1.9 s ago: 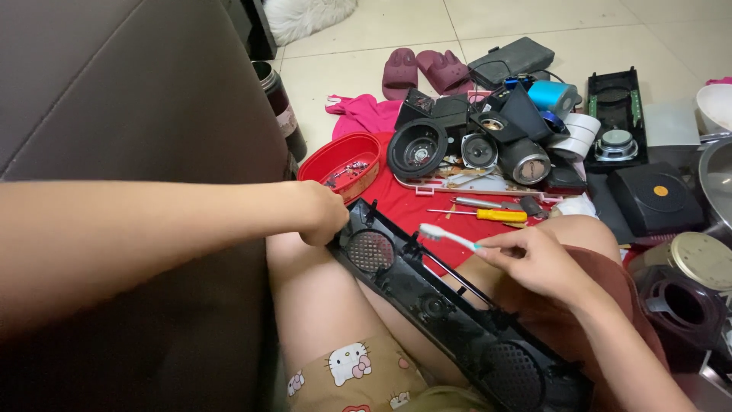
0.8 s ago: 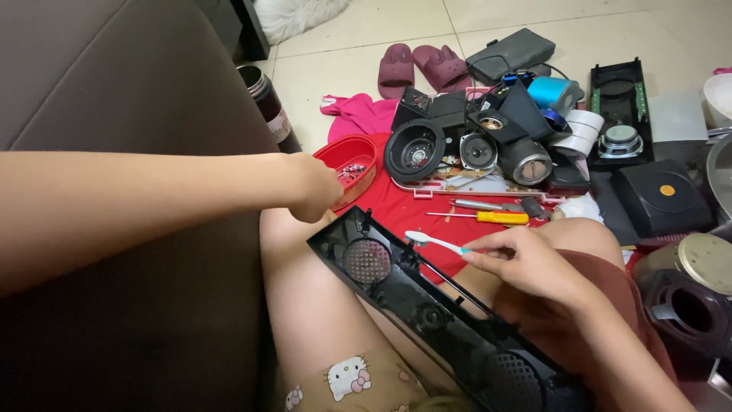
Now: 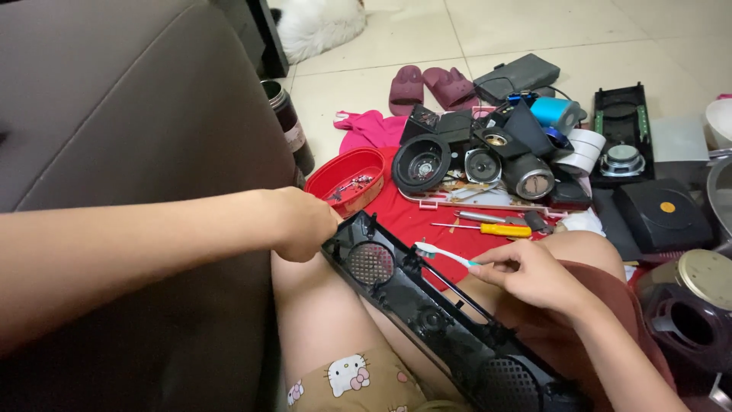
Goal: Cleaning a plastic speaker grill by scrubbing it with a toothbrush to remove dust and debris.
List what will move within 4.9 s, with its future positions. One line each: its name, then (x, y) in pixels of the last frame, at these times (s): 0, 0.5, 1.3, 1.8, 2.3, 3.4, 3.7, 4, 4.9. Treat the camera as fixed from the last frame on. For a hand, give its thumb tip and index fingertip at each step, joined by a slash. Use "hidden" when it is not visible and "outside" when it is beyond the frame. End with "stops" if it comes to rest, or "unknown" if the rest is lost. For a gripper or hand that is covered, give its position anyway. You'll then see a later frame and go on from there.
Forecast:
white and teal toothbrush: (464, 261) (467, 262) (463, 258) (462, 260) (465, 263) (472, 256) (470, 255) (460, 276) (451, 278)
left hand: (312, 245)/(312, 238) (324, 235)/(320, 227) (327, 245)/(321, 233) (328, 245)/(324, 233) (328, 243)/(324, 231) (299, 234)/(288, 230) (307, 228)/(299, 222) (315, 229)/(311, 220) (312, 226)/(309, 218)
right hand: (477, 274)/(474, 266) (479, 274)/(475, 266) (476, 272)/(471, 263) (473, 274)/(470, 265) (475, 275)/(470, 266) (484, 270)/(480, 261) (482, 270)/(477, 262) (470, 288)/(465, 278) (460, 291)/(453, 283)

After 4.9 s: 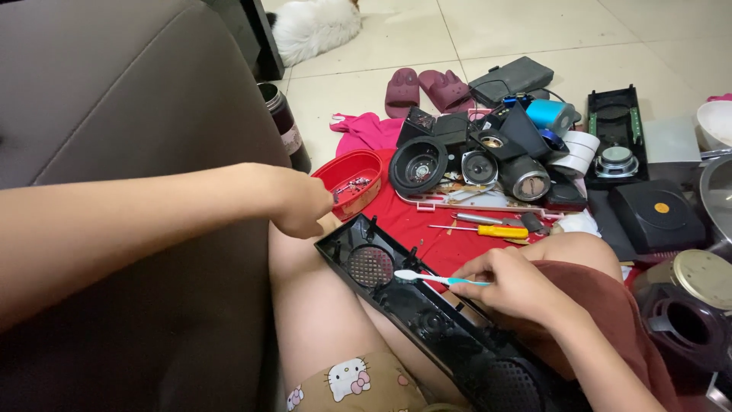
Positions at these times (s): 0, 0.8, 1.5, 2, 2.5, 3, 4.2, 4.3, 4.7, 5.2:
white and teal toothbrush: (451, 280) (448, 271) (442, 280) (448, 276) (453, 270) (444, 273) (444, 267) (443, 266) (444, 263) (447, 269)
left hand: (312, 231)/(308, 223) (320, 249)/(317, 234) (323, 243)/(320, 231) (314, 237)/(310, 225) (319, 238)/(316, 224) (330, 246)/(325, 236) (310, 226)/(314, 221) (308, 228)/(311, 219) (312, 227)/(311, 213) (317, 245)/(317, 232)
right hand: (459, 293)/(453, 285) (459, 278)/(464, 281) (459, 289)/(461, 288) (467, 282)/(466, 283) (469, 277)/(469, 276) (465, 273)/(460, 279) (466, 268)/(465, 273) (468, 266)/(468, 272) (466, 265)/(466, 269) (469, 274)/(469, 276)

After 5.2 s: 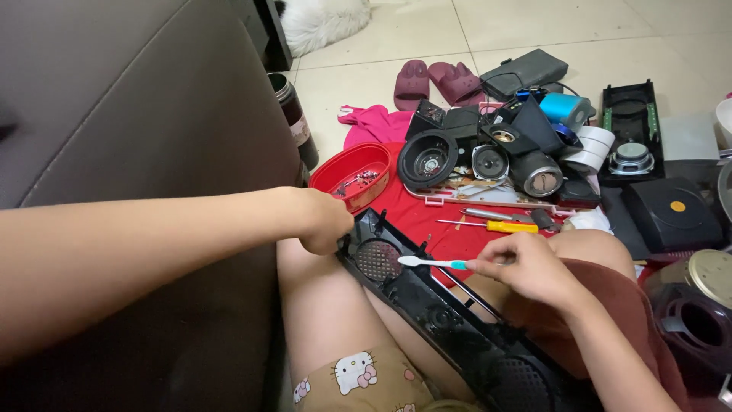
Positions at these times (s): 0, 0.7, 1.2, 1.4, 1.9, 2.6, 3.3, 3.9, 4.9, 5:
white and teal toothbrush: (455, 264) (459, 268) (471, 268) (468, 282) (470, 268) (470, 249) (481, 278) (519, 244) (540, 226) (521, 234)
long black plastic speaker grill: (451, 322) (450, 321) (452, 321) (451, 320) (450, 319) (450, 318) (450, 321) (482, 295) (498, 242) (500, 243)
left hand: (326, 236)/(326, 223) (330, 247)/(336, 237) (338, 248)/(331, 243) (337, 247)/(331, 241) (334, 245)/(328, 240) (339, 246)/(333, 239) (374, 219)/(356, 213) (392, 194)/(386, 209) (388, 215)/(381, 230) (389, 215)/(381, 231)
right hand: (477, 270)/(478, 272) (480, 273)/(480, 276) (493, 271)/(496, 269) (489, 285)/(489, 285) (502, 265)/(502, 261) (491, 230)/(491, 229) (513, 261)/(506, 267) (545, 244)/(539, 237) (584, 210)/(575, 220) (555, 217)/(552, 229)

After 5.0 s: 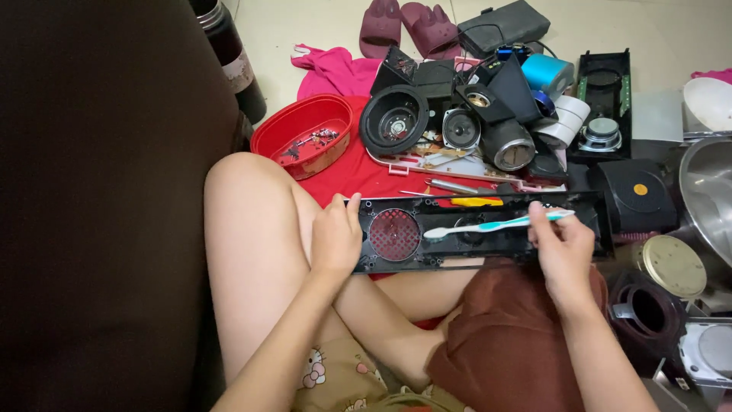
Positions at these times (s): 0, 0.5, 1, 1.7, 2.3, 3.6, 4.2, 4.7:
white and teal toothbrush: (499, 224) (525, 226) (515, 231) (514, 239) (501, 241) (500, 241) (512, 239) (504, 240)
long black plastic speaker grill: (476, 232) (478, 236) (484, 238) stops
left hand: (356, 199)/(346, 216) (357, 237)/(340, 225) (343, 253)/(351, 234) (347, 266)/(352, 244) (312, 241)/(315, 229) (324, 241)/(323, 226) (325, 240)/(325, 226) (340, 233)/(317, 212)
right hand: (537, 208)/(532, 221) (570, 206)/(552, 228) (554, 216)/(546, 225) (552, 224)/(548, 241) (534, 222)/(536, 248) (534, 225)/(534, 246) (550, 222)/(542, 235) (534, 225)/(539, 225)

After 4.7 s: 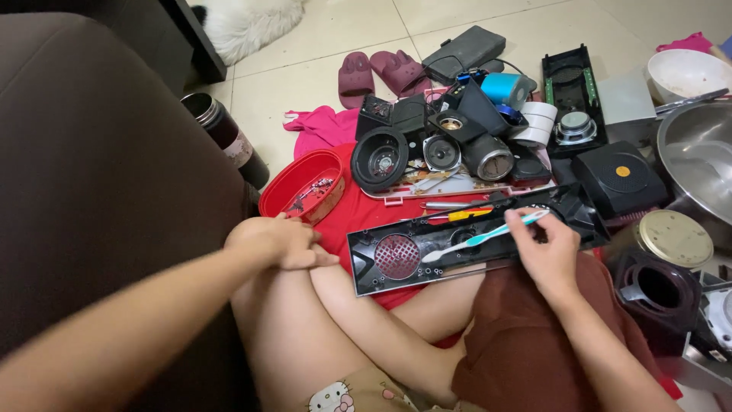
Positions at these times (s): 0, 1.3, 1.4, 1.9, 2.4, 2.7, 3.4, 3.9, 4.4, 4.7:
white and teal toothbrush: (485, 237) (427, 222) (430, 209) (452, 222) (488, 235) (497, 236) (495, 241) stops
long black plastic speaker grill: (474, 239) (474, 228) (474, 228) (471, 229) (484, 248) stops
left hand: (333, 259)/(314, 245) (369, 267)/(353, 234) (368, 266)/(353, 234) (367, 267)/(352, 235) (363, 304)/(349, 287) (314, 299)/(298, 291) (255, 296)/(257, 265) (246, 298)/(249, 267) (253, 300)/(256, 264) (270, 293)/(270, 263)
right hand: (508, 217)/(513, 216) (413, 223)/(415, 226) (423, 204)/(422, 205) (456, 203)/(457, 207) (509, 214)/(520, 231) (520, 217)/(530, 235) (519, 222)/(528, 243) (520, 222)/(528, 242) (520, 223)/(529, 245) (520, 222)/(527, 239)

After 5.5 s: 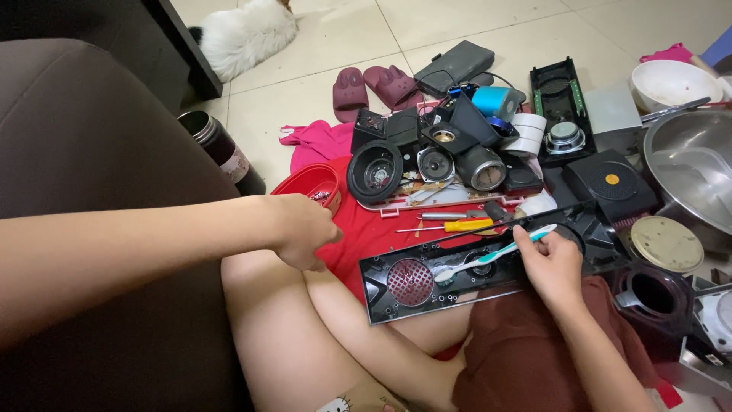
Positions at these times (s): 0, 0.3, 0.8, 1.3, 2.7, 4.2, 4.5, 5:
left hand: (319, 266)/(318, 245) (303, 260)/(303, 240) (310, 267)/(305, 248) (316, 263)/(313, 242) (313, 278)/(311, 259) (312, 264)/(316, 242) (334, 272)/(333, 252) (329, 292)/(325, 274)
right hand: (519, 233)/(525, 258) (517, 233)/(524, 256) (516, 235)/(524, 260) (524, 228)/(524, 240) (525, 229)/(521, 237) (528, 227)/(524, 236) (521, 229)/(518, 238) (529, 227)/(526, 237)

